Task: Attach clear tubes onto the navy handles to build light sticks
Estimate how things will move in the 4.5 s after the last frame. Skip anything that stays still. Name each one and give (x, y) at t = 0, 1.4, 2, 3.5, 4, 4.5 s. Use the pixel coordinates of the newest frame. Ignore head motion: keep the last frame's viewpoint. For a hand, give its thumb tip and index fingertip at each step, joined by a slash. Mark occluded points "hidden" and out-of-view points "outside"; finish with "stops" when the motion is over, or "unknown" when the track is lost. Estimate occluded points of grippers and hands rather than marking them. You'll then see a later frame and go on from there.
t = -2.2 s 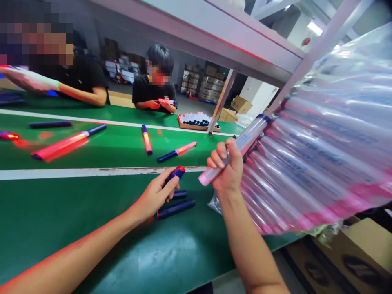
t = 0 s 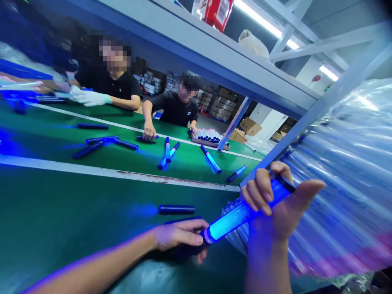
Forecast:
clear tube with navy cap: (250, 207) (162, 149) (218, 172) stops
navy handle: (193, 245) (151, 164) (221, 196) stops
navy handle: (177, 210) (173, 215) (220, 177) (196, 198) stops
navy handle: hidden hidden (183, 199) (179, 209) (182, 210) (178, 208)
left hand: (205, 244)/(213, 239) (153, 154)/(149, 151) (191, 186)/(191, 190) (176, 220)/(181, 202) (180, 221)/(183, 204) (175, 213)/(176, 205)
right hand: (312, 178)/(269, 173) (179, 218)/(176, 212) (221, 163)/(218, 164) (386, 118)/outside unknown

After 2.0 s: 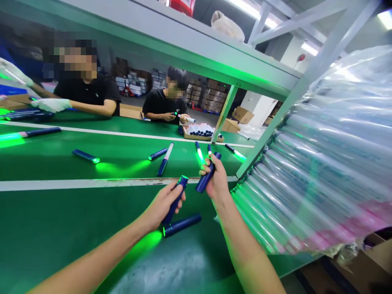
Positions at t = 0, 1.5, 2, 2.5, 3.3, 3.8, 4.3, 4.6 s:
navy handle: (208, 172) (190, 196) stops
navy handle: (182, 225) (180, 218) (183, 221) (175, 215) stops
navy handle: (175, 200) (176, 209) (179, 210) (175, 208) (178, 198) (179, 193) (165, 209) (171, 213)
navy handle: (86, 156) (86, 156) (86, 156) (86, 156) (193, 159) (179, 184) (171, 193) (171, 193)
clear tube with navy cap: hidden hidden hidden hidden (200, 220) (201, 220) (221, 160) (202, 162)
left hand: (181, 185)/(183, 189) (174, 221)/(177, 201) (177, 221)/(180, 204) (172, 214)/(172, 206) (191, 169)/(190, 165) (183, 191)/(178, 190) (175, 196)/(175, 199) (180, 202)/(181, 204)
right hand: (209, 158)/(207, 159) (361, 88)/(368, 83) unknown

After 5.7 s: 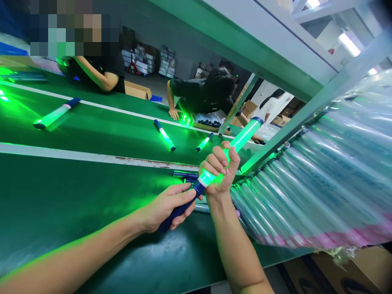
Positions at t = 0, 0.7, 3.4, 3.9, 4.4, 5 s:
clear tube with navy cap: (230, 150) (229, 200) hidden hidden hidden hidden
clear tube with navy cap: (205, 209) hidden (199, 216) (259, 217) (318, 218) (337, 229)
plastic bag of clear tubes: (322, 171) (322, 171) (322, 171) (322, 171) (319, 169) (339, 159)
left hand: (198, 189)/(201, 199) (212, 240)/(212, 225) unknown
right hand: (234, 147)/(229, 149) (239, 187)/(234, 192) (199, 222)/(192, 212) unknown

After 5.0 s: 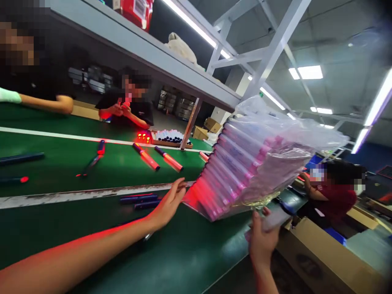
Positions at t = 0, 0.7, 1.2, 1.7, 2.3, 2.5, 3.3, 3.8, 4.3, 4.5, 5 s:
clear tube with navy cap: (271, 221) (147, 172) (138, 164) (171, 213) (157, 205) (173, 195) (196, 187) (191, 191) (192, 185) (189, 185) (188, 199)
navy handle: (22, 158) (66, 160) (99, 172) (93, 216) (95, 227) (90, 233) (124, 227) (135, 250) (128, 257) (133, 255) (131, 261)
navy handle: (13, 181) (56, 183) (94, 182) (115, 210) (129, 220) stops
plastic bag of clear tubes: (254, 163) (259, 157) stops
left hand: (186, 190)/(187, 180) (78, 181)/(79, 164) (99, 184)/(99, 176) (100, 222)/(106, 210) (112, 216)/(118, 214) (107, 214)/(113, 210) (127, 216)/(128, 210) (155, 243)/(156, 247) (151, 235)/(161, 250) (153, 232)/(160, 243) (150, 249)/(156, 251)
right hand: (256, 218)/(263, 214) (136, 170)/(140, 173) (130, 169)/(135, 166) (172, 220)/(169, 209) (166, 212)/(158, 204) (174, 201)/(171, 191) (200, 178)/(195, 179) (188, 182)/(185, 184) (176, 184)/(181, 189) (176, 182)/(181, 190) (182, 181)/(184, 182)

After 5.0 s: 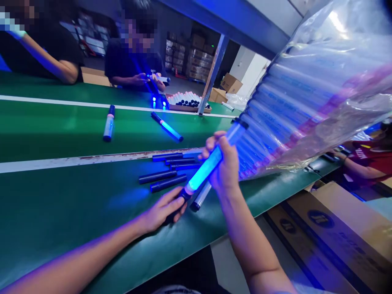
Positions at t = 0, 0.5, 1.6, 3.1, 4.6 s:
navy handle: (168, 184) (168, 184) (168, 183) (184, 203) (117, 142)
clear tube with navy cap: (216, 158) (222, 168) (139, 136) stops
clear tube with navy cap: (202, 196) hidden (252, 148) (214, 159) (121, 110)
navy handle: (175, 207) (174, 204) (101, 147) stops
left hand: (185, 198)/(190, 200) (197, 199)/(201, 190) (160, 193)/(156, 186) (193, 194)/(191, 192) (136, 122)/(132, 121)
right hand: (217, 136)/(217, 139) (209, 147)/(217, 155) (254, 149)/(249, 142) (205, 154)/(208, 156) (199, 162)/(201, 156)

